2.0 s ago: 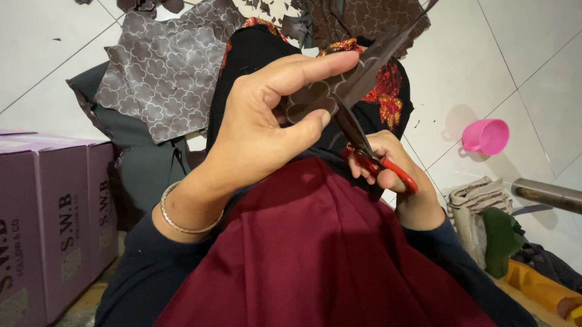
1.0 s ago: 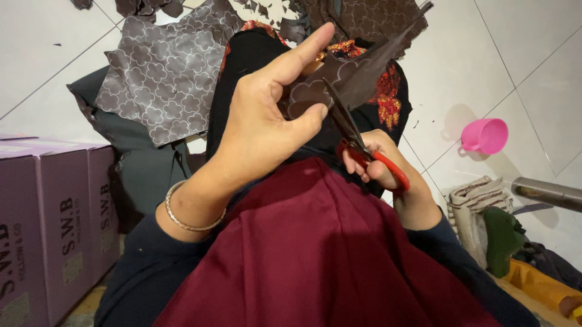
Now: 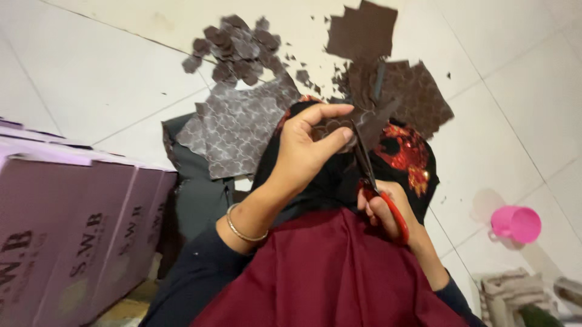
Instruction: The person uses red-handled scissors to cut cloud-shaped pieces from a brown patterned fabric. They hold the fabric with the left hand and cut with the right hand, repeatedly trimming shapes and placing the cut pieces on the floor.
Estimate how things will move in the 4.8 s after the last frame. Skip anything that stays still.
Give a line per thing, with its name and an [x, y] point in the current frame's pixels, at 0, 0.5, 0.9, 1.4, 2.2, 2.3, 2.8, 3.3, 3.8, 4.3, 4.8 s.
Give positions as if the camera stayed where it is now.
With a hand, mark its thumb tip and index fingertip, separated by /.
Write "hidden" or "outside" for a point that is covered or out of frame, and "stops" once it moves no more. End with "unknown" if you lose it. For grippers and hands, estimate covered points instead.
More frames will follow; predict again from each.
red-handled scissors: [371, 182] [366, 166] [387, 125] [389, 151] [378, 181] [378, 183] [378, 183] [377, 186] [380, 186] [378, 185] [376, 182]
brown patterned fabric piece: [368, 123] [369, 97] [428, 41] [438, 84] [381, 107] [381, 108] [381, 111] [381, 113] [381, 116] [372, 112] [363, 108]
left hand: [349, 133]/[350, 110] [339, 116]/[342, 93] [370, 66]/[378, 38] [380, 94]/[390, 74] [356, 124]/[354, 106] [356, 124]/[354, 108] [354, 127]/[350, 107] [352, 131]/[345, 113] [352, 134]/[345, 109] [355, 135]/[344, 106] [354, 137]/[343, 103]
right hand: [374, 200]/[363, 208] [364, 189]/[354, 181] [388, 162]/[359, 127] [389, 182]/[368, 159] [391, 205]/[361, 202] [392, 204]/[362, 202] [401, 207]/[364, 208] [393, 208]/[363, 207] [394, 213]/[375, 209] [390, 211]/[370, 206] [397, 206]/[364, 206]

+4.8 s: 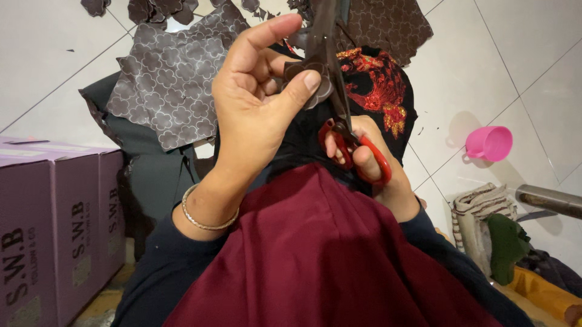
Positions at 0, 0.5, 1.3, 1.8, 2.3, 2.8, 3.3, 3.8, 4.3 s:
red-handled scissors: [348, 129] [350, 126] [353, 115] [341, 118] [343, 126] [332, 118] [323, 114] [322, 115] [327, 116]
brown patterned fabric piece: [321, 32] [312, 27] hidden hidden hidden hidden [266, 49] stops
cloud-shaped brown fabric cutout: hidden hidden [301, 79] [282, 60] [303, 83] [296, 80] [287, 76] [286, 77] [288, 82]
left hand: [314, 77]/[293, 28] [316, 75]/[296, 31] [306, 75]/[295, 45] [298, 61]/[284, 13] [312, 91]/[276, 8] [305, 88]/[258, 5] [300, 80]/outside [300, 81]/[240, 6] [302, 90]/[241, 1]
right hand: [374, 159]/[338, 156] [371, 153]/[343, 155] [372, 137]/[344, 143] [346, 151]/[327, 130] [350, 163]/[324, 135] [344, 153]/[312, 128] [333, 142]/[306, 125] [333, 144]/[305, 128] [344, 144]/[322, 138]

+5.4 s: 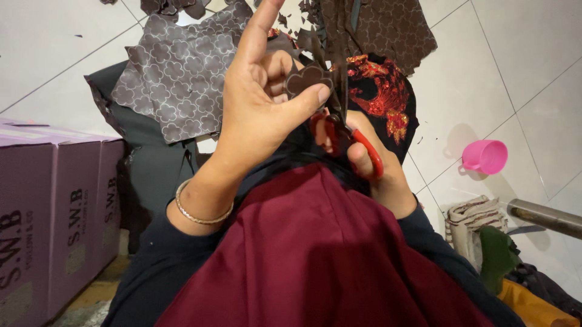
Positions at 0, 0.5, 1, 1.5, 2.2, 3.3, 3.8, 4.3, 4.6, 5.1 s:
red-handled scissors: [343, 125] [344, 126] [345, 124] [345, 121] [341, 116] [355, 105] [344, 126] [345, 130] [346, 131] [353, 131]
cloud-shaped brown fabric cutout: [308, 84] [311, 90] [314, 92] [314, 89] [303, 76] [288, 58] [297, 55] [304, 57] [306, 61] [310, 63]
left hand: [322, 92]/outside [325, 94]/outside [326, 99]/[284, 5] [326, 97]/[284, 8] [320, 82]/[295, 16] [303, 57]/[297, 39] [314, 63]/[312, 27] [322, 67]/[318, 26] [323, 70]/[320, 25] [326, 77]/[326, 18]
right hand: [366, 152]/[327, 142] [372, 161]/[329, 136] [373, 158]/[323, 125] [376, 153]/[321, 120] [342, 154]/[318, 111] [347, 131]/[330, 121] [340, 155]/[333, 138] [352, 160]/[335, 150] [355, 163]/[343, 155] [359, 164]/[353, 154]

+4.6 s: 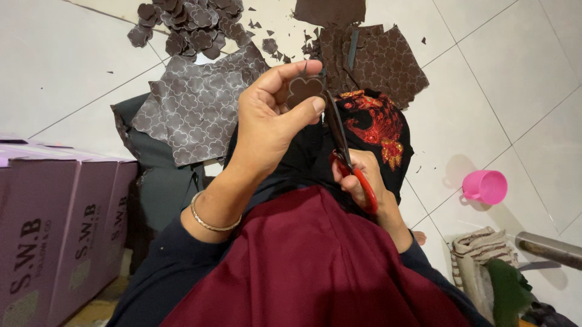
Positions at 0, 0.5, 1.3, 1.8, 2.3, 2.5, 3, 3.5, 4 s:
red-handled scissors: [345, 156] [351, 157] [346, 154] [346, 150] [369, 140] [357, 142] [349, 148] stops
cloud-shaped brown fabric cutout: [306, 94] [309, 95] [317, 104] [319, 107] [311, 103] stops
left hand: [321, 101]/[317, 65] [323, 107]/[322, 60] [326, 111]/[313, 83] [331, 113]/[319, 88] [324, 108]/[319, 83] [322, 104]/[325, 87] [324, 106]/[323, 100] [323, 105]/[322, 100] [321, 105]/[319, 104]
right hand: [353, 184]/[343, 179] [357, 186]/[352, 178] [358, 182]/[331, 168] [356, 175]/[337, 170] [381, 169]/[349, 167] [364, 176]/[343, 163] [361, 183]/[335, 168] [360, 187]/[332, 165] [351, 183]/[332, 160]

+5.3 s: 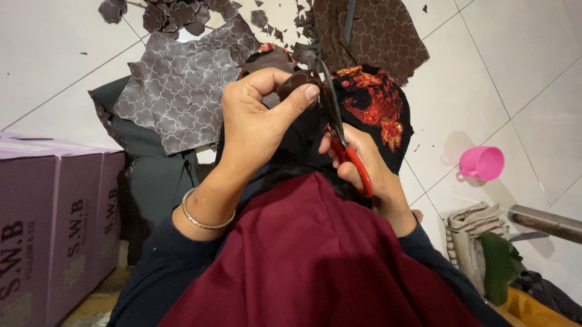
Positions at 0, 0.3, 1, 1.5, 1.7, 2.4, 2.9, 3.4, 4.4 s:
red-handled scissors: [338, 134] [336, 135] [335, 134] [336, 132] [339, 128] [385, 114] [353, 126] [346, 133] [364, 108]
cloud-shaped brown fabric cutout: [299, 88] [298, 87] [297, 85] [297, 84] [298, 81] [336, 112] [325, 104] [321, 108] [284, 74]
left hand: [312, 88]/[305, 92] [310, 88]/[305, 92] [309, 88]/[303, 86] [310, 85]/[305, 85] [310, 84]/[308, 78] [332, 114]/[340, 100] [322, 100]/[326, 95] [321, 102]/[324, 98] [274, 65]/[291, 54]
right hand: [351, 172]/[325, 149] [350, 173]/[321, 145] [349, 168]/[326, 153] [353, 166]/[332, 156] [350, 163]/[331, 149] [349, 127]/[350, 127] [355, 156]/[329, 122] [360, 164]/[327, 147] [366, 132]/[337, 120]

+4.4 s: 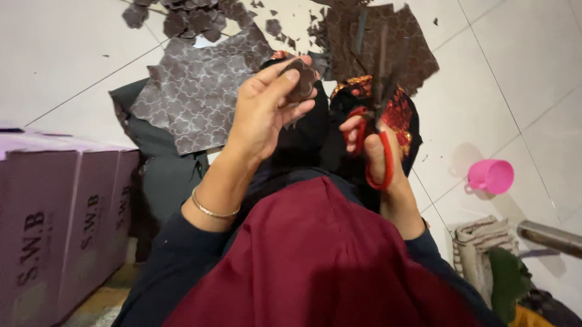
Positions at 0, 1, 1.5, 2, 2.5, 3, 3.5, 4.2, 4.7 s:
red-handled scissors: [375, 116] [403, 120] [376, 119] [384, 122] [310, 144] [326, 113] [338, 111] [335, 113] [333, 116]
brown patterned fabric piece: [285, 77] [285, 77] [285, 77] [285, 77] [285, 77] [285, 77] [286, 74] [230, 11] [302, 84]
left hand: [290, 72]/[306, 63] outside [284, 105]/[262, 62] [287, 124]/[288, 109] [377, 216]/[389, 217] [363, 167]/[380, 161] [312, 116]/[308, 59] [225, 5]/outside [292, 81]/[292, 72]
right hand: [376, 139]/[347, 127] [398, 122]/[372, 130] [359, 121]/[349, 127] [376, 124]/[353, 125] [310, 167]/[295, 163] [328, 137]/[312, 124] [316, 109]/[306, 110] [305, 121]/[307, 124] [312, 124]/[307, 123]

